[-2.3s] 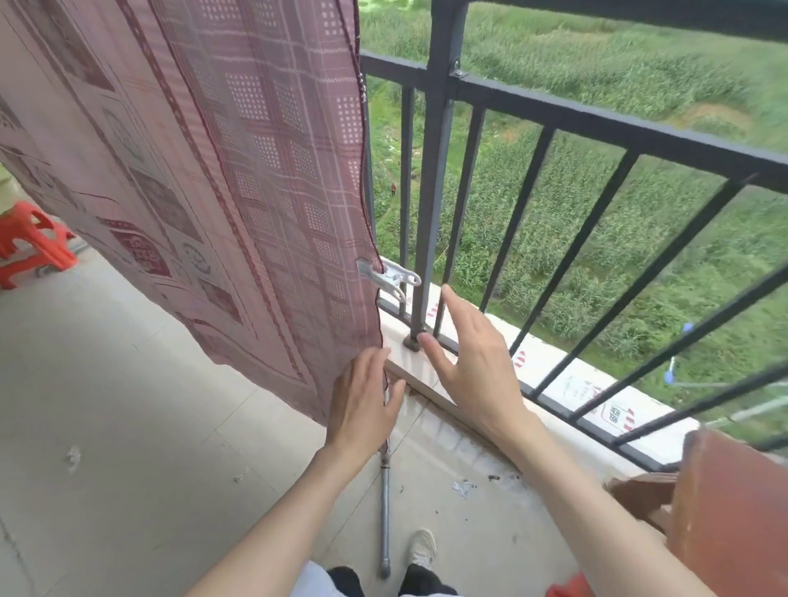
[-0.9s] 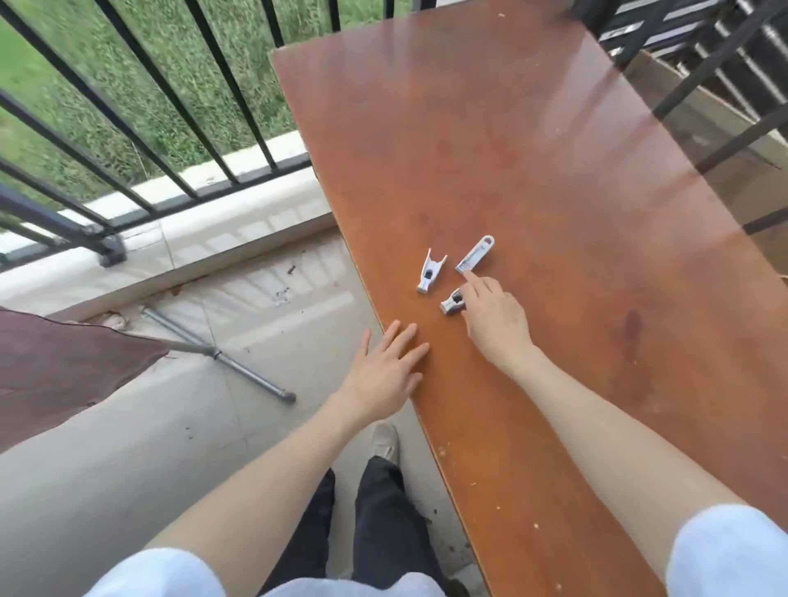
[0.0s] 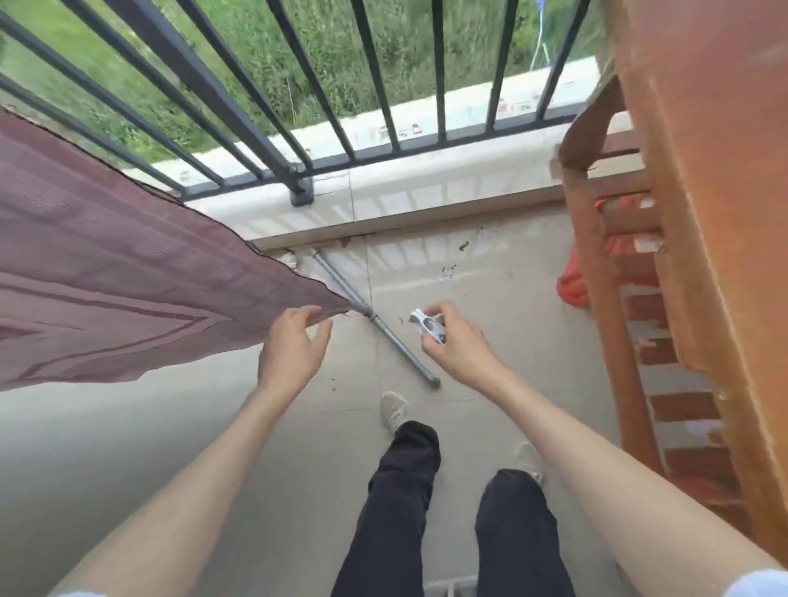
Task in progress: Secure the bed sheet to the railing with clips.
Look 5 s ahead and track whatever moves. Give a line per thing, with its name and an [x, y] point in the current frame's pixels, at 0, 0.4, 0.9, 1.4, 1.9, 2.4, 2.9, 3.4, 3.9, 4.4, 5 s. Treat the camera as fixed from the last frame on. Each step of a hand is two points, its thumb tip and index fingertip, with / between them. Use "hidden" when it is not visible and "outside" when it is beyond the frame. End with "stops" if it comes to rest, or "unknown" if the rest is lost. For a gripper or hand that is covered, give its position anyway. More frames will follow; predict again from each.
pale grey plastic clip: [428, 325] [374, 288] [335, 262] [340, 276] [338, 274] [358, 283] [367, 284] [375, 276] [385, 283] [369, 289] [356, 296]
pink patterned bed sheet: [123, 271] [176, 276] [173, 318] [189, 321] [185, 313] [195, 310] [226, 294] [220, 293] [228, 297] stops
left hand: [326, 321]/[318, 308] [327, 268]/[312, 290] [301, 320]/[301, 325] [322, 329]/[324, 331] [319, 304]/[327, 297] [339, 317]/[341, 319] [355, 300]/[346, 293] [347, 303]/[348, 301] [349, 301]/[351, 302] [350, 301]/[354, 303] [355, 304]/[358, 304]
right hand: [424, 333]/[426, 314] [370, 295]/[364, 288] [328, 276]/[322, 278] [332, 292]/[335, 296] [328, 289]/[331, 295] [347, 293]/[347, 294] [363, 294]/[354, 302] [360, 280]/[369, 288] [380, 280]/[380, 285] [373, 294]/[375, 292] [357, 300]/[364, 291]

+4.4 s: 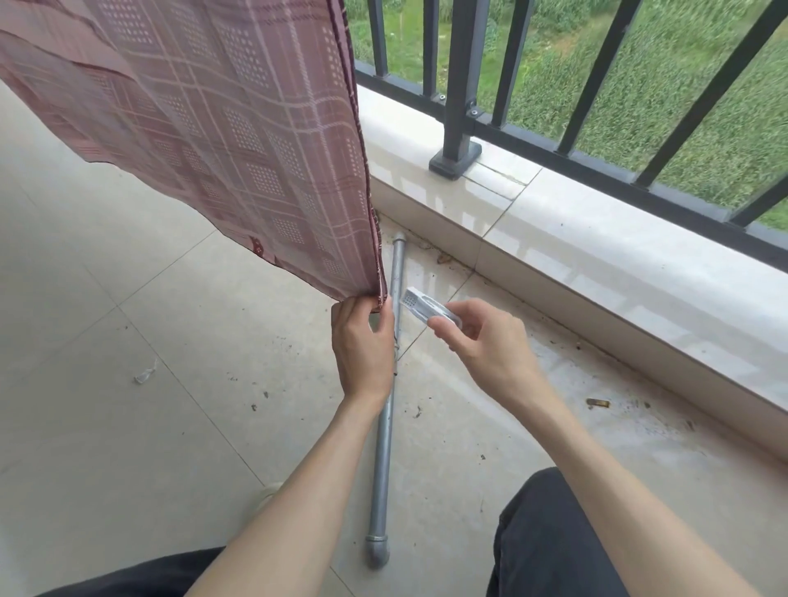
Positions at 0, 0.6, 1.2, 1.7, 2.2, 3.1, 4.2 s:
pale grey plastic clip: [430, 308] [400, 295] [398, 287] [409, 264] stops
pink patterned bed sheet: [222, 123] [222, 124] [227, 113] [319, 11] stops
left hand: [384, 298]/[386, 308] [384, 311]/[389, 316] [386, 310]/[389, 308] [389, 415]/[398, 328] unknown
right hand: [431, 317]/[435, 320] [395, 297]/[420, 300] [387, 292]/[407, 271] [454, 376]/[525, 271] unknown

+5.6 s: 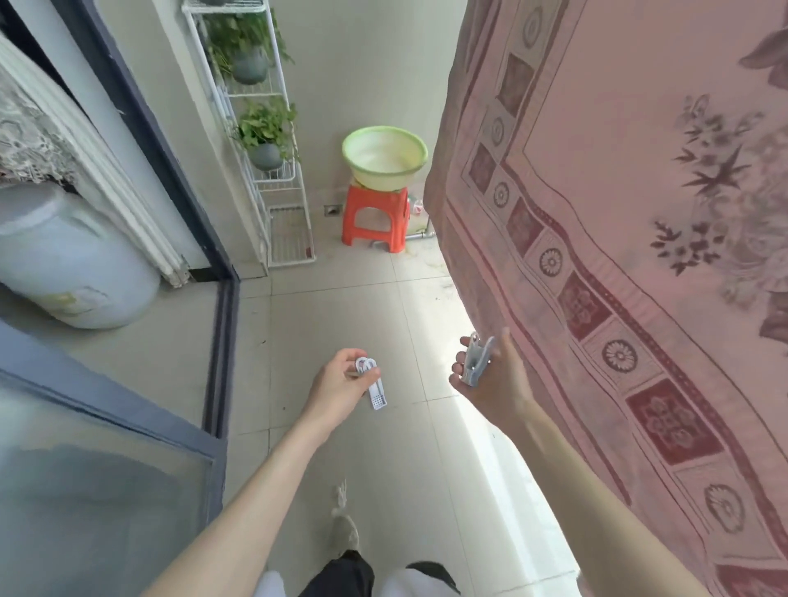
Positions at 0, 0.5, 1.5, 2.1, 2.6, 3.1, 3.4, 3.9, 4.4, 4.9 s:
pale grey plastic clip: [372, 383] [389, 188] [436, 38] [464, 42] [465, 27] [469, 25] [466, 18] [469, 16] [468, 9] outside
pale grey plastic clip: [477, 359] [428, 198] [440, 36] [465, 36] [461, 17] [462, 17] [459, 8] [461, 5] [452, 4] outside
pink patterned bed sheet: [634, 259] [634, 259] [634, 259] [634, 259] [545, 18] [544, 12] [548, 11] [540, 1] outside outside
left hand: [377, 368]/[371, 356] [384, 190]/[382, 188] [429, 52]/[429, 51] [460, 23]/[464, 23] [480, 8]/[497, 0] [477, 8]/[481, 1] [477, 9]/[481, 8] outside outside outside
right hand: [491, 329]/[461, 342] [420, 209]/[415, 203] [434, 46]/[437, 53] [464, 45]/[459, 53] [467, 34]/[463, 28] [470, 24]/[473, 24] [467, 20]/[465, 15] [470, 16]/[471, 8] [464, 7]/[464, 8] outside

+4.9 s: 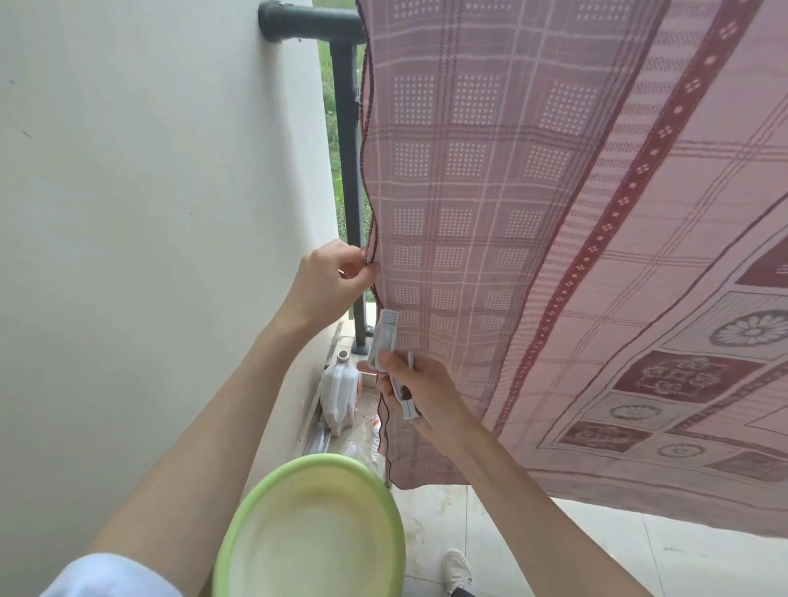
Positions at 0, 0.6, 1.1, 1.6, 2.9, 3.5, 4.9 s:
pale grey plastic clip: [384, 338] [362, 309] [367, 293] [368, 292] hidden hidden hidden
pale grey plastic clip: [405, 388] [377, 365] [362, 349] [385, 398] [398, 446] [400, 459] [378, 443]
pink patterned bed sheet: [573, 259] [567, 260] [559, 249] [540, 275] [495, 355] [490, 372] [467, 384]
left hand: [376, 263]/[371, 276] [375, 264]/[376, 268] [371, 260]/[364, 272] [331, 342]/[331, 342] [383, 406]/[382, 410] [389, 434]/[387, 429] [381, 420]/[371, 435]
right hand: [375, 356]/[367, 367] [353, 326]/[347, 336] [347, 306]/[339, 304] [377, 372]/[366, 382] [397, 431]/[399, 432] [405, 466]/[404, 466] [374, 457]/[362, 455]

